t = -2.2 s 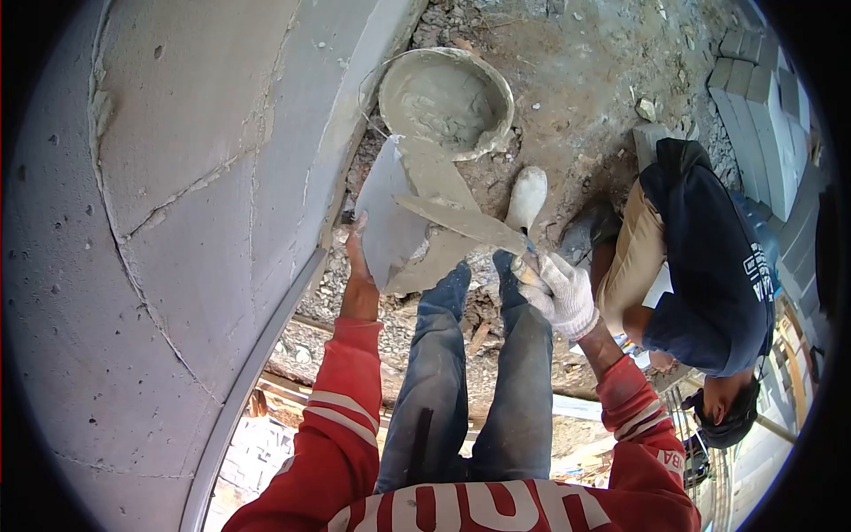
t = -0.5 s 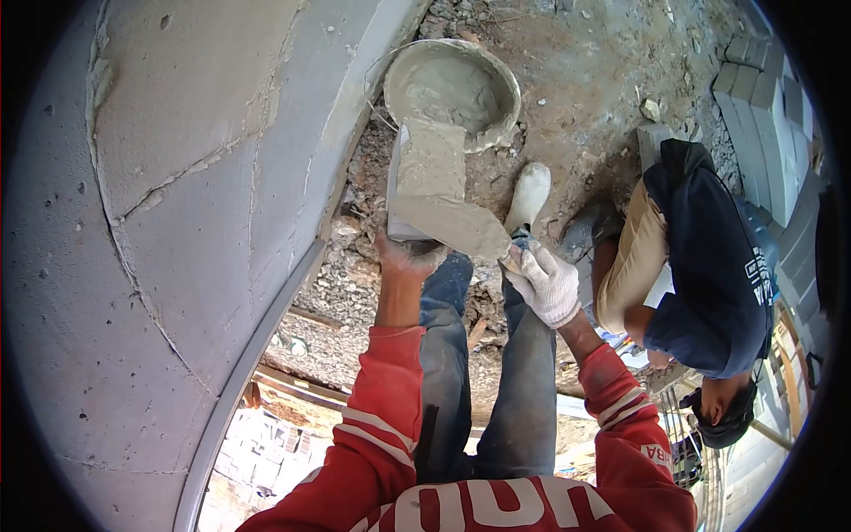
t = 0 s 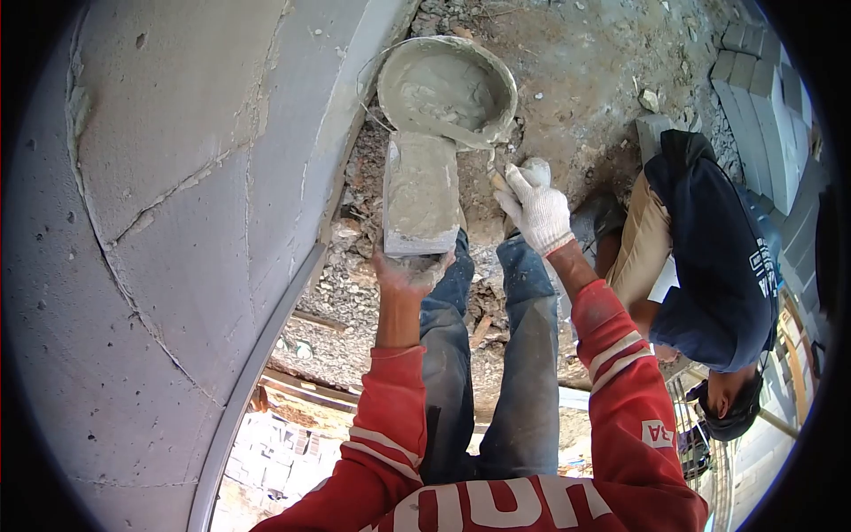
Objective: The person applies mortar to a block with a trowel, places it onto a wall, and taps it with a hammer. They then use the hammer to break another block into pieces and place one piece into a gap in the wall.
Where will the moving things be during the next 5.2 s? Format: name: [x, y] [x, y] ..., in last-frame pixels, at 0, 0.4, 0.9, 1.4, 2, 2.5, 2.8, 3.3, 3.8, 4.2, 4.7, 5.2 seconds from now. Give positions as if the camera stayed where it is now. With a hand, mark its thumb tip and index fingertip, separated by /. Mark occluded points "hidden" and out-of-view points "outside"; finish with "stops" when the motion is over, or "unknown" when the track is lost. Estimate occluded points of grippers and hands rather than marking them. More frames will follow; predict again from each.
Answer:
mortar trowel: [472, 144] [449, 210] [503, 146] [525, 101] [431, 128] [522, 152] [535, 154] [506, 107] hidden hidden hidden hidden
mortar-coated block piece: [420, 193] [421, 174] [414, 189] [409, 213] [402, 233] [407, 218] [400, 223] [424, 215] [490, 117] outside outside outside
left hand: [377, 225]/[415, 208] [369, 212]/[408, 195] [369, 218]/[403, 201] [363, 237]/[396, 219] [360, 258]/[386, 245] [363, 239]/[392, 229] [363, 240]/[387, 226] [407, 225]/[413, 219] [583, 114]/[532, 114] unknown
right hand: [502, 201]/[509, 172] [501, 251]/[504, 221] [527, 192]/[518, 198] [590, 137]/[577, 115] [447, 166]/[451, 155] [556, 173]/[562, 196] [563, 205]/[566, 197] [564, 246]/[572, 232] [664, 383]/[652, 364] [668, 381]/[658, 371] [801, 222]/[789, 228] unknown

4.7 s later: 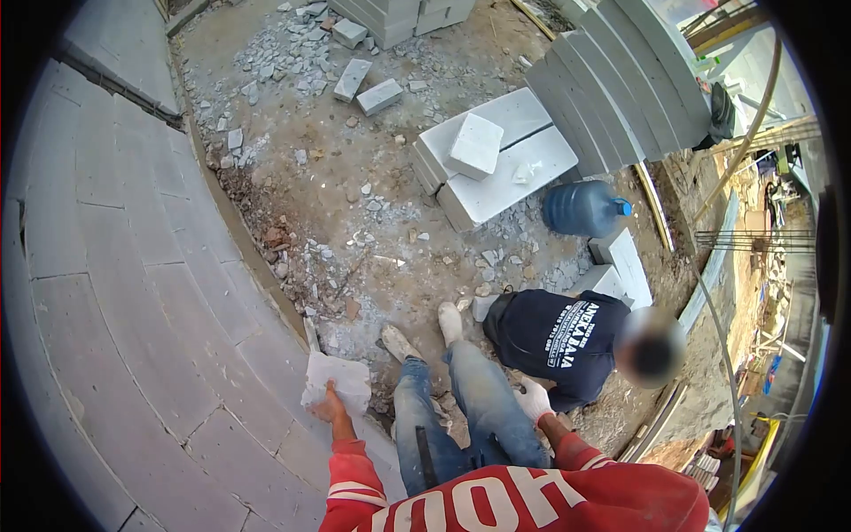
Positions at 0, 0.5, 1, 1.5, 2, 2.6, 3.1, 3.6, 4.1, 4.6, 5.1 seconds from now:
mortar-coated block piece: [336, 382] [325, 287] [395, 157] [347, 66] stops
small white block piece: [475, 145] [475, 145] [477, 151] [473, 160] [461, 129] [447, 97] stops
left hand: [334, 378]/[303, 406] [328, 266]/[298, 279] [398, 143]/[365, 138] [310, 247]/[290, 249] unknown
right hand: [514, 390]/[519, 386] [469, 169]/[506, 157] [452, 144]/[490, 128] [453, 129]/[494, 118] unknown

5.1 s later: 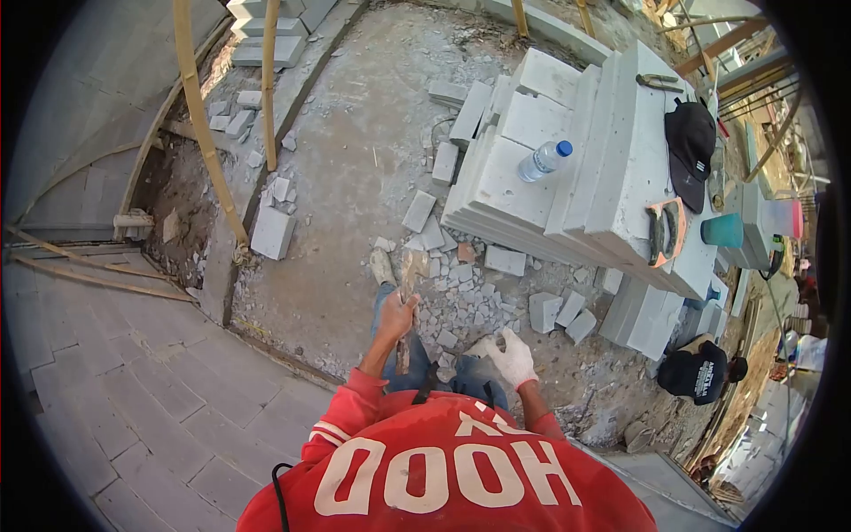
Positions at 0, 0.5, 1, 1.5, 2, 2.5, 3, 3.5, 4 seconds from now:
hatchet-style hammer: [407, 290] [278, 257] [270, 197] [277, 177] [276, 136] [278, 108] [299, 83] [262, 146] [261, 213]
long white concrete block: [471, 113] [471, 113] [471, 113] [471, 112] [470, 108] [453, 101] [376, 241] [346, 362] [362, 382]
left hand: [420, 300]/[415, 306] [286, 256]/[287, 262] [273, 204]/[273, 211] [276, 183]/[273, 188] [274, 144]/[269, 146] [279, 113]/[275, 118] [305, 85]/[300, 94] [272, 144]/[264, 149] [270, 211]/[264, 216]
right hand: [489, 344]/[501, 333] [406, 200]/[422, 193] [436, 132]/[458, 136] [453, 125]/[478, 130] [453, 116]/[478, 120] [440, 108]/[468, 116] [347, 231]/[358, 272] [318, 355]/[315, 390] [340, 392]/[363, 419]

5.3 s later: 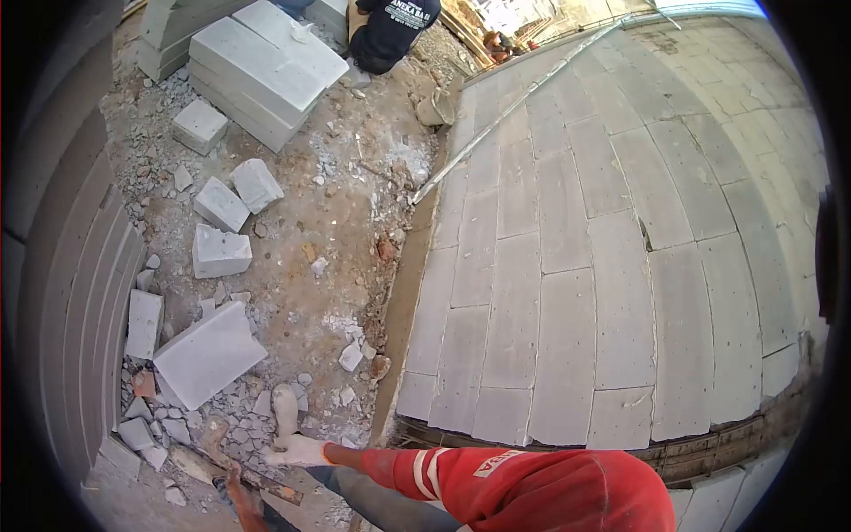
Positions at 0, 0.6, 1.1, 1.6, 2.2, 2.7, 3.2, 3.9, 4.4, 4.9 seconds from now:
hatchet-style hammer: [219, 467] [254, 440] [231, 301] [223, 355] [237, 336] [242, 291] [219, 354] [222, 360] [222, 337] [227, 282]
left hand: [230, 468]/[234, 461] [263, 453]/[261, 449] [244, 522]/[238, 519] [247, 524]/[243, 520] [237, 520]/[234, 516] outside/[246, 531] outside outside outside outside
right hand: [267, 460]/[275, 450] [281, 487]/[283, 480] [252, 365]/[265, 351] [239, 393]/[249, 382] [226, 373]/[229, 364] [254, 368]/[253, 348] [223, 384]/[231, 390] [227, 389]/[231, 389] [239, 338]/[231, 312] [234, 371]/[241, 369]

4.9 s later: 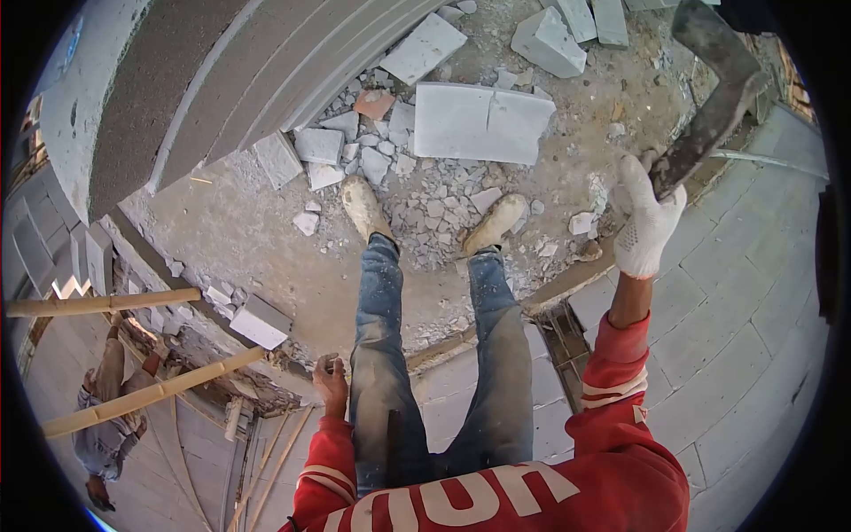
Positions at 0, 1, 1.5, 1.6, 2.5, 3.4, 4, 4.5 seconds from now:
hatchet-style hammer: [714, 100] [490, 182] [737, 110] hidden [676, 104] [499, 104] [499, 89] [492, 202]
left hand: [338, 359]/[336, 356] [336, 345]/[333, 341] [193, 264]/[175, 249] [106, 214]/[58, 208] [147, 124]/[71, 134] [137, 135]/[69, 146] [142, 127]/[70, 137] [149, 104]/[53, 141]
right hand: [627, 163]/[635, 168] [482, 208]/[487, 207] [670, 178]/[660, 178] [787, 164]/[772, 154] [596, 74]/[599, 70] [481, 137]/[491, 149] [478, 135]/[485, 150] [476, 249]/[478, 257]

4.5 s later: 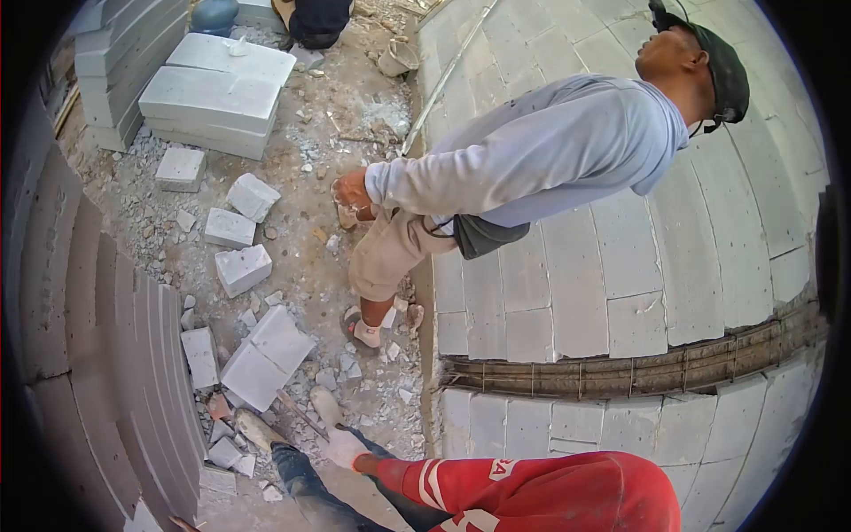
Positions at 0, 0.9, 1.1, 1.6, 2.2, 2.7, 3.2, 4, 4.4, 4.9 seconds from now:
hatchet-style hammer: [299, 412] [277, 371] [272, 361] [268, 352] [262, 340] [281, 378] [268, 494] hidden hidden hidden
long white concrete block: [267, 356] [267, 356] [267, 356] [267, 356] [267, 356] [267, 356] [267, 356] [267, 356] [267, 356] [257, 378]
left hand: [168, 517]/outside [164, 513]/outside outside [160, 510]/outside [161, 512]/outside [166, 511]/outside [177, 529]/outside unknown
right hand: [318, 440]/[329, 438] [319, 310]/[278, 309] [286, 367]/[287, 359] [273, 365]/[263, 354] [278, 372]/[288, 372] [308, 408]/[321, 404] [333, 501]/[323, 486] unknown

